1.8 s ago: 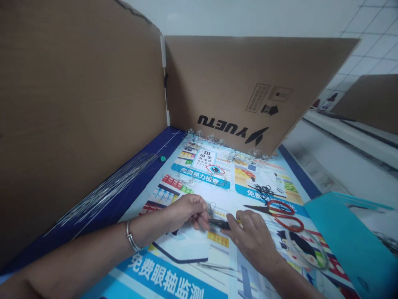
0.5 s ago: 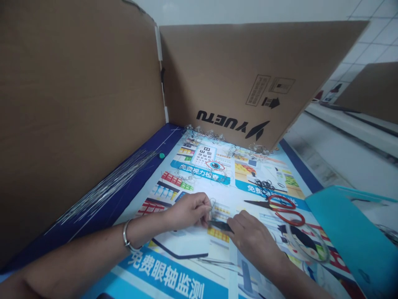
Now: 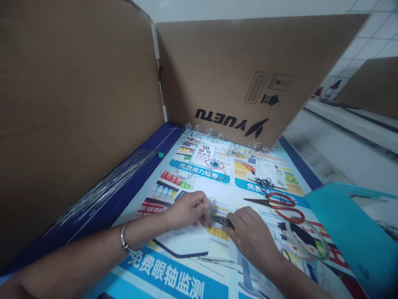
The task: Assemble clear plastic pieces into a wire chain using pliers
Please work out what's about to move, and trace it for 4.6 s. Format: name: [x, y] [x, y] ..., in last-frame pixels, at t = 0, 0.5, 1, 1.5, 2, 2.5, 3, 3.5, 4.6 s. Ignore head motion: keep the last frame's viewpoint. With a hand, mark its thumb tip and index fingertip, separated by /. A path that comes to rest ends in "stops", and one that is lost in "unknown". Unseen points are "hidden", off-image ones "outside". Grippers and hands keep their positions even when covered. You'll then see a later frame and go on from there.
needle-nose pliers with yellow handles: [228, 223] [223, 228] [222, 229] [223, 230] [224, 232] [225, 237] [230, 227] [229, 227] [228, 230]
left hand: [208, 206]/[208, 211] [210, 209]/[208, 213] [211, 211]/[208, 217] [210, 212]/[207, 218] [210, 210]/[209, 216] [210, 217]/[212, 223] [212, 204]/[209, 211] [214, 206]/[210, 212] [216, 209]/[210, 214]
right hand: [225, 225]/[230, 224] [231, 227]/[224, 218] [230, 227]/[223, 219] [230, 228]/[224, 220] [222, 233]/[227, 232] [222, 238]/[230, 242] [229, 230]/[229, 223] stops

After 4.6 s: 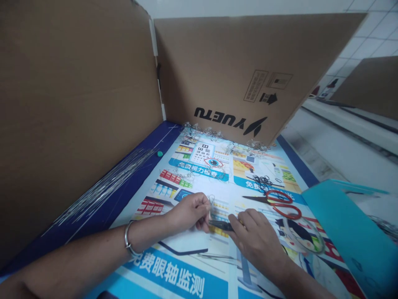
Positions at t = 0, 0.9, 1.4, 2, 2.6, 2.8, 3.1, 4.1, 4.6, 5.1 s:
needle-nose pliers with yellow handles: [227, 227] [227, 228] [228, 228] [229, 230] [231, 221] [231, 220] [229, 220] [229, 219] [230, 218] [232, 215]
left hand: [215, 207]/[210, 212] [212, 208]/[210, 212] [210, 208]/[210, 214] [210, 211]/[212, 220] [210, 208]/[211, 213] [210, 208]/[211, 213] [211, 207]/[211, 212] [215, 214]/[209, 210] [218, 218]/[210, 211] [217, 207]/[209, 209]
right hand: [228, 228]/[229, 220] [231, 228]/[229, 222] [226, 231]/[231, 232] [227, 233]/[233, 239] [227, 224]/[232, 229] [227, 223]/[232, 229] [225, 223]/[231, 229] [226, 222]/[228, 227] [227, 221]/[228, 226] [229, 220]/[230, 224]

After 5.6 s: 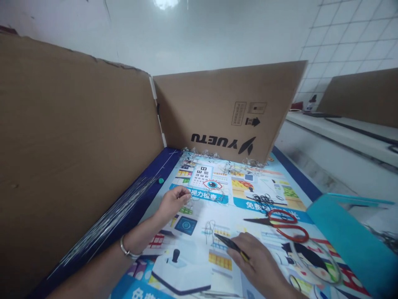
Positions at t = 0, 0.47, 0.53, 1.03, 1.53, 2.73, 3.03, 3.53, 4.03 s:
needle-nose pliers with yellow handles: [231, 244] [232, 246] [231, 246] [231, 246] [231, 246] [237, 242] [238, 236] [237, 238] [237, 239]
wire chain with clear plastic pieces: hidden hidden [213, 185] [215, 185] [215, 186] [204, 194] [197, 233] [197, 267] [198, 265]
left hand: [191, 195]/[189, 198] [209, 187]/[202, 190] [211, 189]/[204, 190] [212, 186]/[210, 182] [217, 181]/[215, 179] [203, 191]/[197, 187] [185, 232]/[184, 239] outside [184, 283]/[187, 279]
right hand: [230, 250]/[230, 251] [229, 250]/[233, 255] [230, 250]/[233, 255] [229, 250]/[234, 256] [229, 249]/[233, 255] [234, 244]/[237, 253] [236, 241]/[240, 251] [235, 243]/[239, 253] [234, 244]/[237, 252]

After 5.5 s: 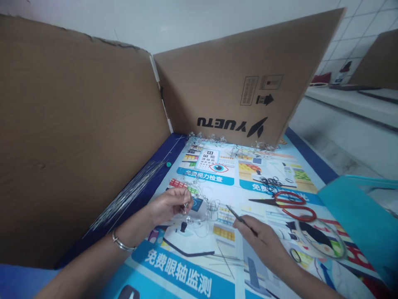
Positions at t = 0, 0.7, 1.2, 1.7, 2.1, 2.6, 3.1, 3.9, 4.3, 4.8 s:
needle-nose pliers with yellow handles: [240, 219] [217, 254] [238, 224] [233, 219] [233, 217] [235, 219] stops
wire chain with clear plastic pieces: [201, 212] [200, 214] [209, 227] [209, 228] [209, 228] [210, 228] [212, 232] [213, 231] stops
left hand: [191, 198]/[186, 203] [193, 201]/[190, 207] [197, 209]/[193, 214] [201, 214]/[198, 219] [200, 211]/[197, 217] [200, 211]/[203, 218] [201, 213]/[204, 217] [204, 216]/[205, 215] [204, 215]/[205, 215] [210, 216]/[207, 208]
right hand: [236, 222]/[239, 233] [211, 257]/[222, 272] [234, 227]/[233, 238] [230, 222]/[230, 237] [229, 220]/[230, 233] [230, 222]/[229, 233] [232, 224]/[229, 232] [232, 224]/[229, 234] [232, 224]/[234, 239] [232, 223]/[229, 232]

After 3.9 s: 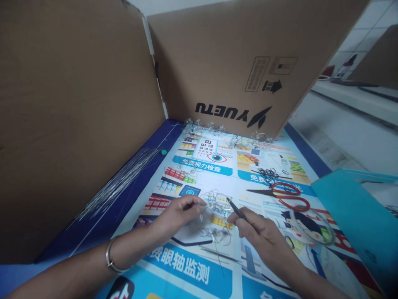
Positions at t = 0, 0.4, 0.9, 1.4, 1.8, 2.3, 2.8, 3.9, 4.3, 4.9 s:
needle-nose pliers with yellow handles: [239, 213] [240, 213] [240, 213] [247, 212] [249, 212] [248, 212] [240, 215] [236, 217] stops
wire chain with clear plastic pieces: [215, 223] [214, 222] [217, 223] [221, 227] [224, 228] [222, 227] [219, 226] [219, 230] stops
left hand: [204, 207]/[205, 206] [205, 207]/[204, 206] [211, 207]/[207, 199] [219, 213]/[216, 209] [218, 218]/[218, 213] [217, 220]/[216, 213] [216, 219]/[215, 215] [221, 217]/[215, 219] [219, 215]/[213, 218] [218, 217]/[212, 220]
right hand: [237, 216]/[232, 226] [236, 217]/[236, 230] [237, 216]/[231, 224] [244, 215]/[236, 223] [246, 215]/[240, 225] [245, 217]/[237, 223] [237, 218]/[238, 229] [235, 220]/[236, 218] [235, 223]/[235, 222] [235, 224]/[235, 225]

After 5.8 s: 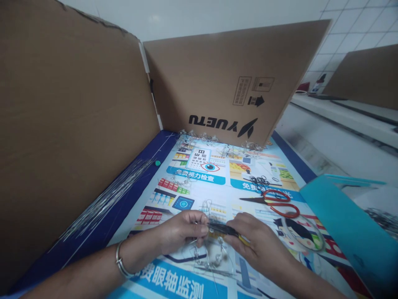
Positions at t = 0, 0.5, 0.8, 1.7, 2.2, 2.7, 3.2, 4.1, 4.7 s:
needle-nose pliers with yellow handles: [229, 230] [231, 225] [231, 226] [234, 223] [230, 224] [231, 219] [231, 209] [222, 232] [230, 222]
wire chain with clear plastic pieces: [211, 244] [211, 243] [211, 243] [211, 237] [207, 234] [206, 232] [213, 216] [203, 244] [208, 239]
left hand: [209, 230]/[206, 232] [207, 221]/[207, 223] [207, 219]/[207, 223] [209, 225]/[205, 221] [209, 216]/[202, 222] [206, 211]/[202, 209] [213, 202]/[210, 199] [202, 220]/[198, 223] [204, 215]/[199, 217]
right hand: [226, 235]/[228, 238] [228, 231]/[231, 235] [228, 230]/[230, 234] [229, 226]/[235, 235] [228, 228]/[229, 235] [224, 221]/[233, 233] [227, 212]/[236, 223] [216, 234]/[228, 248] [223, 226]/[235, 239]

